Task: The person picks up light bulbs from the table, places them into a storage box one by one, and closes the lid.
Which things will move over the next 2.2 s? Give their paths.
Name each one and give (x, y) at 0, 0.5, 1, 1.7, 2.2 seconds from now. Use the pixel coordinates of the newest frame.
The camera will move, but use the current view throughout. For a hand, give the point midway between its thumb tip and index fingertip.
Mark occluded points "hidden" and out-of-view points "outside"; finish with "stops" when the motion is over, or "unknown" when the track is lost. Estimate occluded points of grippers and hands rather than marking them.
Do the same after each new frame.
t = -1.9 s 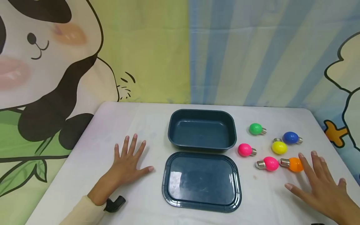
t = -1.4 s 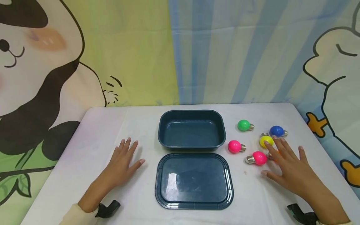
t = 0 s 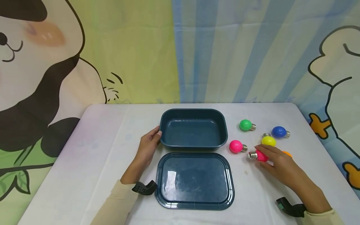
pink light bulb: (260, 156) (259, 147) (247, 133) (224, 123) (209, 117)
right hand: (256, 158) (254, 150) (243, 135) (220, 124) (205, 118)

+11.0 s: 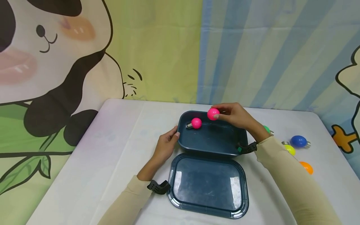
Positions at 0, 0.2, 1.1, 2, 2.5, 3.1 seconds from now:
pink light bulb: (214, 114) (210, 117) (206, 125) stops
right hand: (212, 112) (209, 115) (204, 124) (203, 123) (211, 117) (237, 108)

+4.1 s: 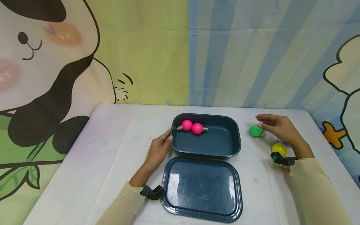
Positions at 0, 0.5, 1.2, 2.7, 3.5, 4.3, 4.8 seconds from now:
green light bulb: (256, 131) (255, 131) (256, 125) (227, 117) (218, 117) (212, 122) (212, 126)
right hand: (257, 121) (256, 128) (256, 123) (226, 115) (217, 116) (210, 120) (210, 124)

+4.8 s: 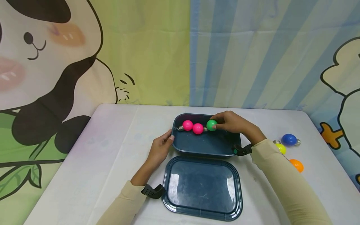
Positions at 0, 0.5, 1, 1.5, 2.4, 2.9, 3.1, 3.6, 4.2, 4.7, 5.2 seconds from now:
yellow light bulb: (280, 148) (280, 148) (280, 148) (280, 148) (280, 148) (280, 148) (280, 148) (280, 148) (280, 148) (279, 149) (273, 145)
right hand: (211, 124) (211, 127) (211, 129) (211, 126) (232, 119) (250, 122) (256, 124) (269, 128) (274, 137) (272, 143) (266, 141)

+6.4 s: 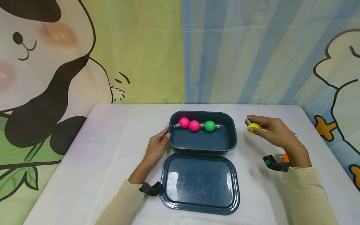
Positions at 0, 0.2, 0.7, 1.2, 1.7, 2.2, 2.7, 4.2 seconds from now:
yellow light bulb: (254, 128) (249, 126) (230, 121) (222, 121) (206, 126) (197, 127) (189, 130) (185, 136)
right hand: (248, 123) (243, 122) (224, 118) (215, 118) (198, 125) (190, 126) (182, 130) (177, 138)

